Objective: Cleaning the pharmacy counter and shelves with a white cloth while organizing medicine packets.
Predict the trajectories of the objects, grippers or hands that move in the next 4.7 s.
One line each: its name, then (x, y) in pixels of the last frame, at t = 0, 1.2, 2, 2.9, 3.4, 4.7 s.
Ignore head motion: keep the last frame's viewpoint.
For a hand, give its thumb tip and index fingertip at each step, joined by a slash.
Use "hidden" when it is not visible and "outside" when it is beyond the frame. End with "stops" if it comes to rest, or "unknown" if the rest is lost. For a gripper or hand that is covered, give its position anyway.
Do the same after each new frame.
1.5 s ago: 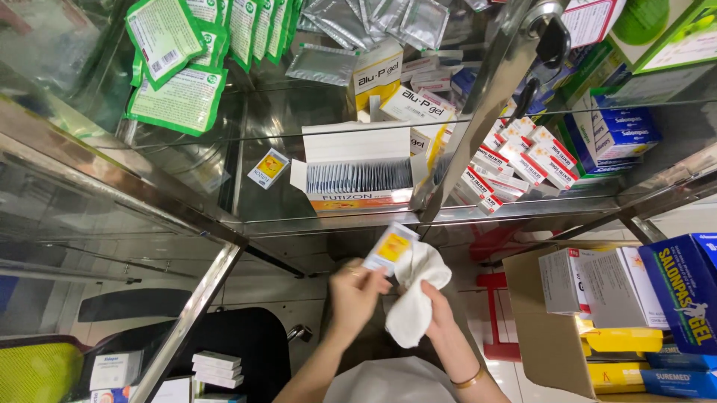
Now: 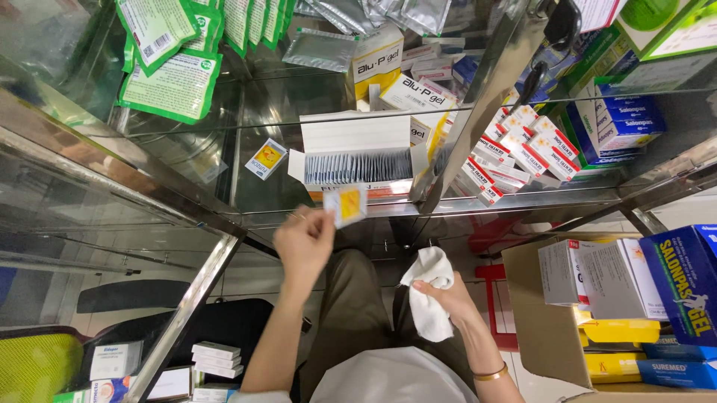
white cloth: (430, 291) (431, 295) (438, 301) (414, 284) (398, 285) (429, 288)
white and yellow sachet: (267, 158) (267, 158) (267, 160) (397, 264) hidden hidden
left hand: (330, 213)/(328, 217) (309, 156)/(309, 158) (266, 171)/(249, 168) (383, 278)/(379, 280) (382, 286)/(384, 283) (340, 152)/(337, 154)
right hand: (415, 286)/(418, 278) (422, 287)/(426, 272) (453, 273)/(428, 274) (406, 272)/(408, 257) (411, 290)/(399, 272) (416, 275)/(419, 271)

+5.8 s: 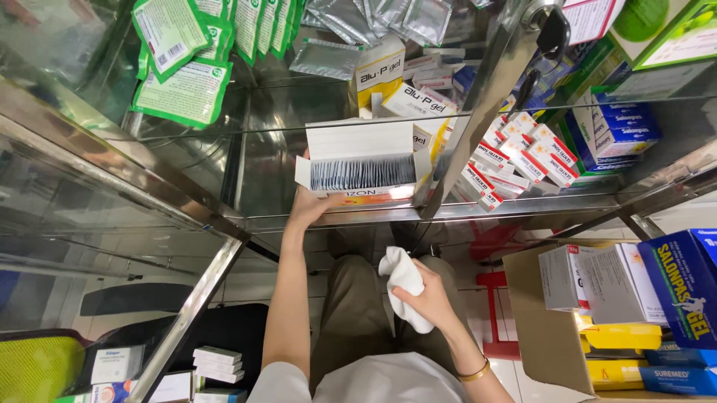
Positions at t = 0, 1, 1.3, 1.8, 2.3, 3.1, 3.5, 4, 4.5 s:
white cloth: (404, 288) (373, 210) (388, 222) (413, 243) (395, 274) (409, 288) (405, 286) (396, 272) (409, 272)
white and yellow sachet: hidden (347, 148) (344, 138) (381, 204) (371, 243) (397, 255) (405, 252) (396, 255) (386, 258)
orange and white Futizon box: (362, 175) (290, 186) (291, 189) (314, 169) (328, 167) stops
left hand: (338, 192)/(312, 151) (295, 221)/(228, 214) (300, 224)/(238, 222) (297, 198)/(249, 171) (361, 246)/(370, 246) (389, 260)/(388, 263) (396, 268)/(397, 267) (376, 271)/(375, 270) (372, 254)/(370, 252)
right hand: (394, 292)/(397, 274) (371, 223)/(368, 193) (349, 174)/(339, 141) (402, 233)/(384, 215) (390, 266)/(387, 251) (421, 247)/(403, 240) (412, 254)/(408, 246) (380, 285)/(377, 253) (398, 265)/(402, 257)

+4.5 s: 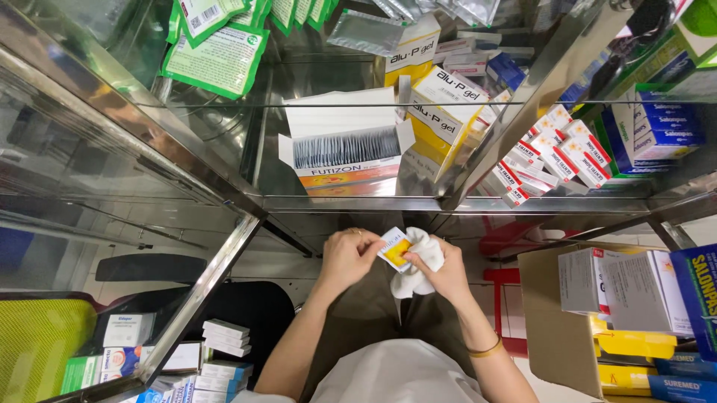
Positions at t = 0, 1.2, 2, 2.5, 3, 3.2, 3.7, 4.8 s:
white cloth: (418, 264) (423, 274) (390, 179) (379, 178) (388, 173) (387, 175) (394, 230) (444, 309)
orange and white Futizon box: (346, 151) (346, 151) (346, 146) (340, 151) (341, 148) (338, 147) (298, 149) (287, 84)
left hand: (381, 244)/(379, 242) (323, 147)/(321, 149) (297, 143)/(280, 122) (309, 148)/(303, 139) (311, 160)/(314, 149) (310, 167)/(310, 151) (320, 186)/(308, 171) (301, 122)/(274, 89)
right hand: (407, 256)/(411, 249) (412, 265)/(418, 263) (384, 174)/(411, 132) (374, 182)/(378, 147) (386, 173)/(386, 145) (385, 179)/(384, 145) (387, 224)/(392, 204) (446, 290)/(439, 279)

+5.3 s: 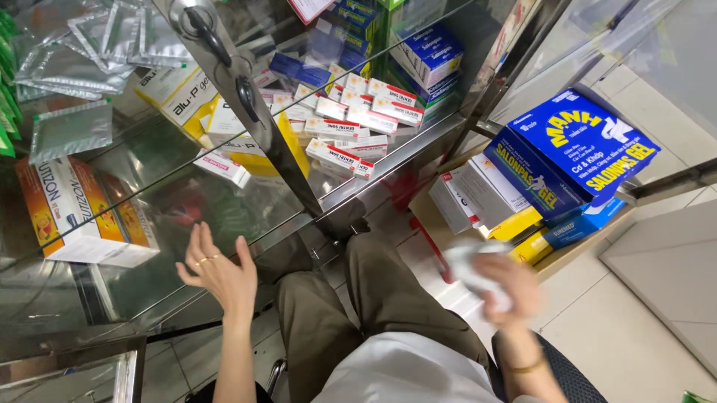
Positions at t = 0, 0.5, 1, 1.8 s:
white cloth: (476, 272) (535, 303) (590, 333) (634, 296)
left hand: (239, 238)/(201, 225) (264, 256)/(229, 242) (227, 180)/(171, 167) (239, 235)/(198, 226)

